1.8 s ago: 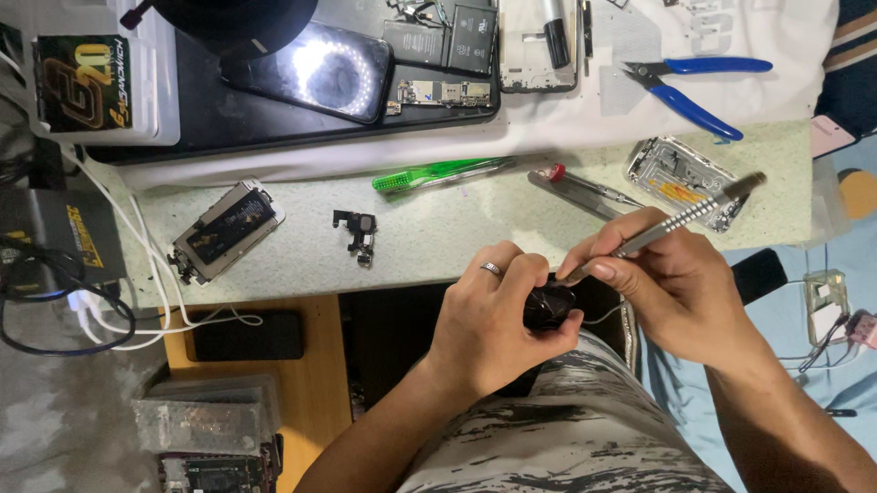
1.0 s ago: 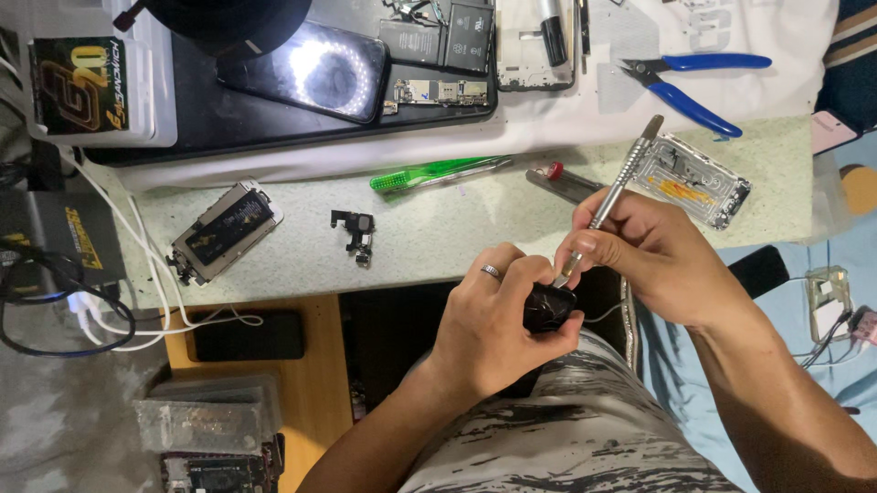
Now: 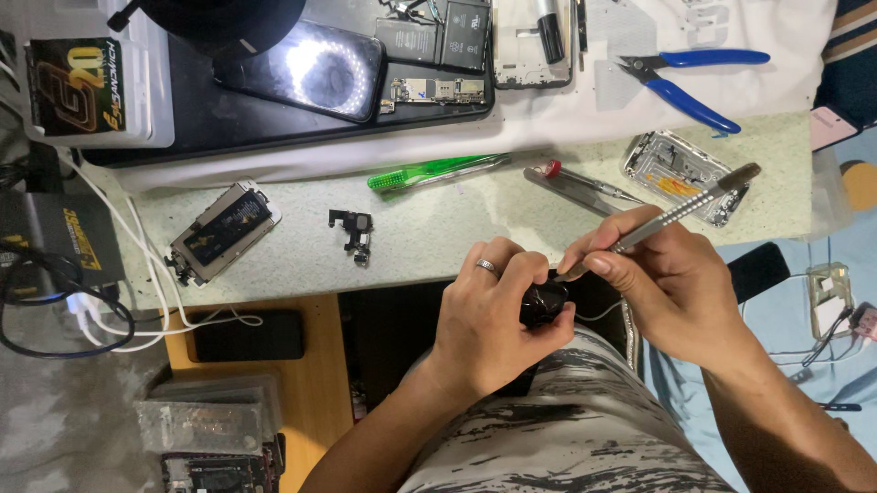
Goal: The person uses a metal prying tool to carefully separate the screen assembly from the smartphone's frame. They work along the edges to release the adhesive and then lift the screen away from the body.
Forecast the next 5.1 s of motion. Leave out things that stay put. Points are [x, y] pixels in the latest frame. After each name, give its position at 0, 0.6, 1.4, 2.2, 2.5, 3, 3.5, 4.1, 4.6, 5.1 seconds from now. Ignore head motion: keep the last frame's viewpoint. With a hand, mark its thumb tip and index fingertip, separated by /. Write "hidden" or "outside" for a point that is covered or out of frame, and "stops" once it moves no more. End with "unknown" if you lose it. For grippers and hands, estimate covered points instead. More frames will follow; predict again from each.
black smartphone with cracked screen: [540, 304] [536, 302] [539, 309] [541, 310] [539, 309] [538, 309] [535, 307] [523, 310] stops
metal prying tool: [659, 222] [658, 219] [634, 214] [601, 201] [648, 228] [612, 213] [599, 202] [594, 199] [660, 233] [660, 246]
left hand: [564, 312]/[542, 273] [560, 309]/[538, 274] [563, 314]/[542, 276] [568, 317]/[548, 279] [563, 314]/[545, 276] [564, 314]/[547, 278] [563, 313]/[542, 277] [555, 312]/[530, 272] [552, 304]/[525, 270] [553, 304]/[525, 267]
right hand: [600, 262]/[597, 252] [597, 262]/[594, 248] [580, 263]/[576, 254] [576, 231]/[567, 235] [583, 271]/[584, 254] [575, 263]/[571, 257] [569, 237]/[562, 237] [560, 240]/[558, 237] [582, 266]/[590, 248] [581, 273]/[590, 254]

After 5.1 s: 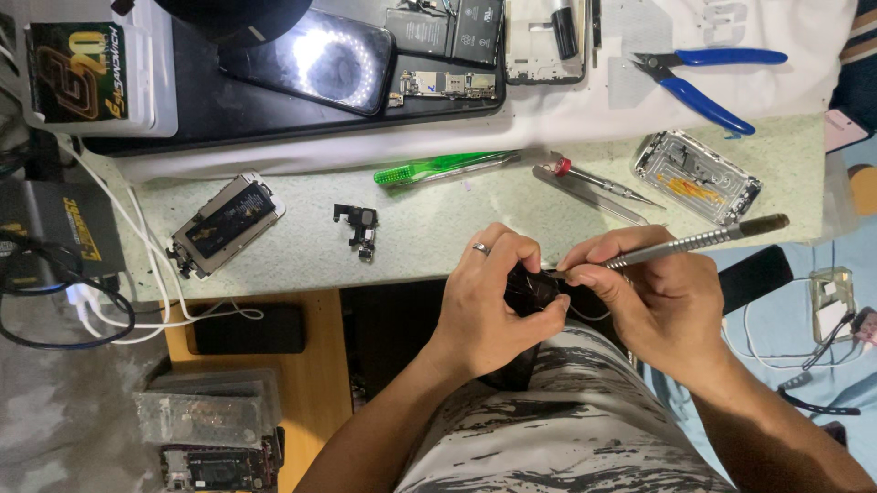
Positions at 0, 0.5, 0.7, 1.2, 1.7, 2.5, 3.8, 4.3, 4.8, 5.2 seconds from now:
black smartphone with cracked screen: [523, 310] [520, 310] [520, 309] [519, 310] [518, 311] [513, 311] [509, 317] stops
metal prying tool: [670, 248] [647, 230] [627, 207] [630, 206] [655, 244] [651, 321] [656, 287] [654, 324] [643, 346] [638, 353]
left hand: [559, 305]/[531, 267] [555, 305]/[527, 268] [556, 307]/[528, 270] [556, 309]/[530, 271] [554, 308]/[533, 273] [545, 300]/[525, 266] [550, 305]/[519, 276] [544, 309]/[514, 278] [539, 307]/[508, 275] [537, 304]/[508, 274]
right hand: [587, 274]/[597, 254] [584, 273]/[573, 265] [576, 261]/[572, 259] [581, 243]/[575, 239] [577, 273]/[581, 275] [576, 294]/[583, 277] [585, 289]/[585, 275] [581, 309]/[587, 287] [571, 317]/[582, 295] [565, 319]/[578, 299]

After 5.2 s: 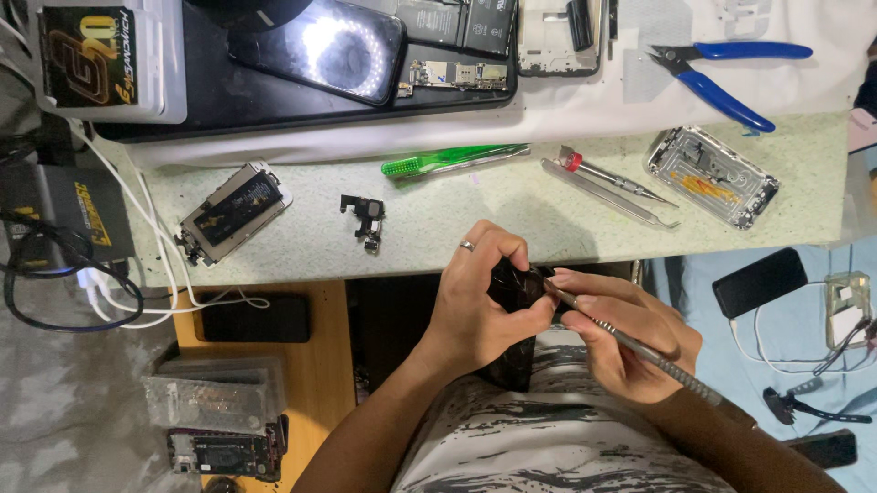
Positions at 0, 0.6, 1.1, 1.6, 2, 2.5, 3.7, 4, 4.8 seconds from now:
black smartphone with cracked screen: [513, 311] [513, 312] [507, 319] [508, 329] stops
metal prying tool: [648, 353] [631, 365] [653, 307] [628, 351] [638, 332] [644, 314] [612, 374] [595, 384] [638, 316]
left hand: [546, 300]/[518, 269] [544, 303]/[518, 266] [531, 316]/[517, 266] [511, 289]/[517, 268] [510, 284]/[515, 268] [511, 281]/[516, 269] [525, 273]/[514, 270] [520, 268]/[513, 267] [516, 266]/[508, 273]
right hand: [575, 317]/[588, 296] [551, 319]/[574, 298] [582, 295]/[586, 279] [565, 312]/[579, 298] [573, 308]/[582, 295] [578, 298]/[581, 287] [548, 322]/[571, 313] [536, 325]/[562, 316] [578, 310]/[577, 299]

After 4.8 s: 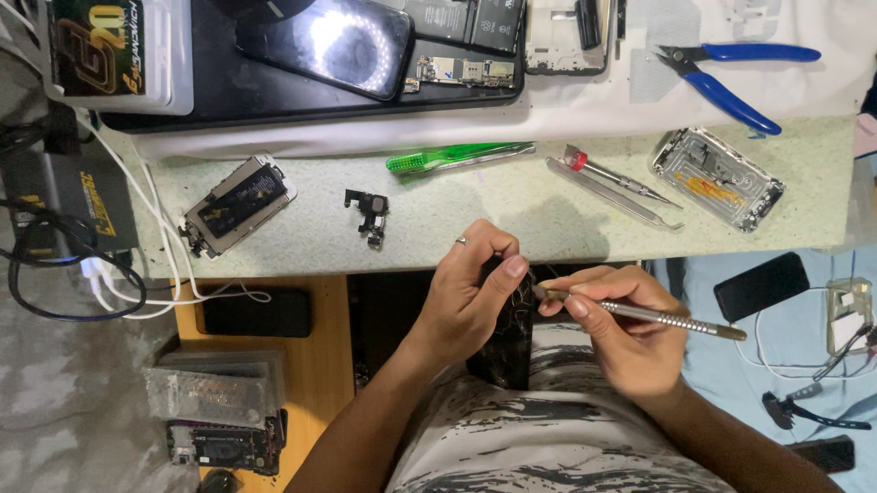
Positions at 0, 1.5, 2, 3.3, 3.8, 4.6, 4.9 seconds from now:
black smartphone with cracked screen: [508, 323] [507, 325] [505, 323] [529, 331] [530, 332] [526, 313] [525, 320]
metal prying tool: [640, 312] [637, 322] [632, 361] [696, 252] [647, 204] [612, 208] [630, 221]
left hand: [519, 260]/[511, 268] [521, 258]/[512, 266] [515, 252]/[509, 260] [549, 271]/[544, 267] [549, 277]/[543, 277] [564, 340]/[520, 278] [566, 352]/[531, 293]
right hand: [580, 306]/[580, 295] [574, 307]/[576, 300] [568, 318]/[575, 306] [611, 272]/[601, 262] [587, 260]/[580, 253] [569, 264]/[564, 260] [576, 286]/[570, 278]

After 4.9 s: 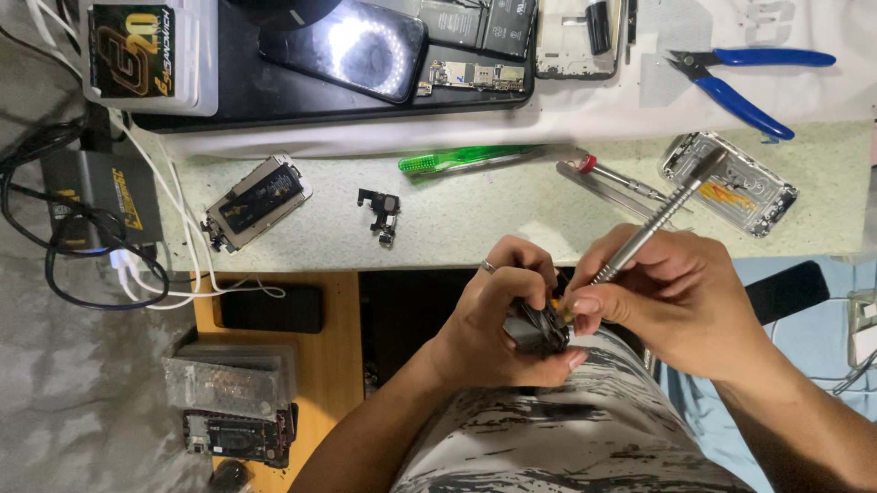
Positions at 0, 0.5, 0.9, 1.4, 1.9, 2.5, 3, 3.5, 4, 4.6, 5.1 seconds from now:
black smartphone with cracked screen: [536, 326] [544, 331] [568, 322] [571, 324] [573, 331] [530, 289] [537, 294] [538, 298] [540, 299] [542, 291] [541, 291]
metal prying tool: [643, 230] [701, 255] [692, 217] [679, 225] [757, 271] [735, 260] [706, 453] [670, 470] [629, 463] [750, 447] [631, 440]
left hand: [576, 359]/[542, 298] [581, 364]/[541, 306] [604, 344]/[571, 289] [608, 348]/[566, 284] [599, 356]/[556, 329] [573, 308]/[517, 296] [590, 299]/[537, 292] [596, 299]/[540, 289] [596, 304]/[549, 292] [597, 298]/[556, 291] [600, 291]/[549, 285]
right hand: [587, 293]/[582, 286] [595, 304]/[597, 286] [619, 272]/[612, 264] [629, 269]/[618, 262] [650, 325]/[640, 307] [621, 290]/[616, 266] [592, 372]/[622, 359] [569, 372]/[602, 372] [573, 376]/[585, 371] [617, 372]/[633, 352] [575, 355]/[592, 359]

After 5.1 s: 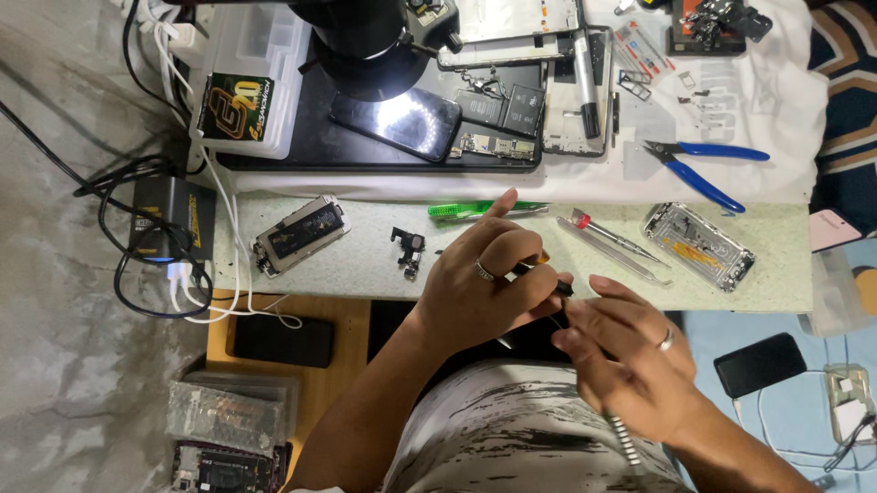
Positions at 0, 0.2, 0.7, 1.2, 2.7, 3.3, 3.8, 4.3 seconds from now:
black smartphone with cracked screen: [534, 285] [535, 284] [531, 271] [538, 315] [534, 358] [530, 362] [529, 358] [537, 304]
metal prying tool: [604, 400] [683, 350] [688, 276] [625, 200] [632, 271] [628, 302] [617, 352] [666, 295]
left hand: [578, 287]/[540, 278] [569, 297]/[547, 277] [560, 284]/[539, 275] [585, 328]/[554, 279] [541, 318]/[542, 303] [541, 308]/[534, 299] [555, 309]/[531, 294] [573, 260]/[539, 241]
right hand: [561, 339]/[573, 334] [590, 318]/[605, 302] [601, 284]/[597, 274] [584, 250]/[578, 244] [578, 307]/[578, 301] [568, 327]/[568, 322] [562, 353]/[570, 347] [599, 297]/[597, 290]

